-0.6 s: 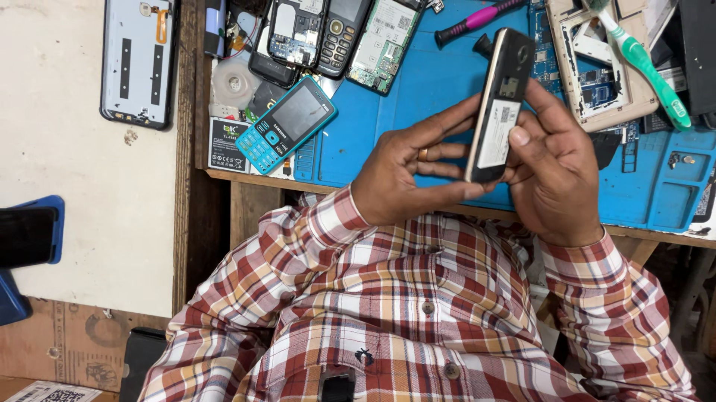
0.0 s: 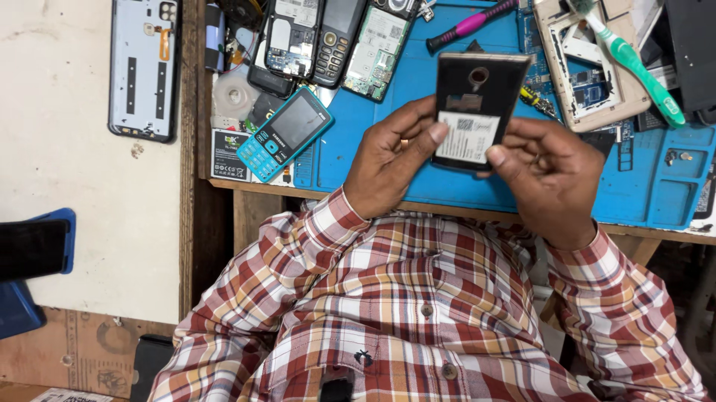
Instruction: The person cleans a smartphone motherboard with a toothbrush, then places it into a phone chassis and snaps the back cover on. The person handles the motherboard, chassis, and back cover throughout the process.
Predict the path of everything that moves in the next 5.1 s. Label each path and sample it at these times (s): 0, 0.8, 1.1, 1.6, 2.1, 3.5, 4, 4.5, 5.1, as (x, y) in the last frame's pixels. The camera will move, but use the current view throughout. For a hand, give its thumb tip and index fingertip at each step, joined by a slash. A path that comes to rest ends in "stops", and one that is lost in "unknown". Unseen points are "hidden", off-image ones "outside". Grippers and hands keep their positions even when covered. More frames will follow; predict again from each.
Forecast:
black smartphone with gold rim: (477, 112) (459, 146) (473, 158) (485, 177) (484, 178) (484, 147) (488, 148) (497, 160) (502, 167)
left hand: (438, 130)/(450, 92) (432, 118)/(445, 99) (451, 152)/(463, 128) (462, 187)/(476, 161) (463, 184)/(473, 161) (454, 154)/(463, 130) (453, 150)/(460, 129) (458, 165)/(471, 140) (464, 177)/(476, 148)
right hand: (495, 149)/(498, 121) (492, 154)/(488, 121) (500, 155)/(503, 141) (487, 182)/(504, 156) (492, 185)/(504, 164) (482, 158)/(495, 138) (480, 155)/(495, 135) (496, 169)/(503, 150) (524, 177)/(537, 154)

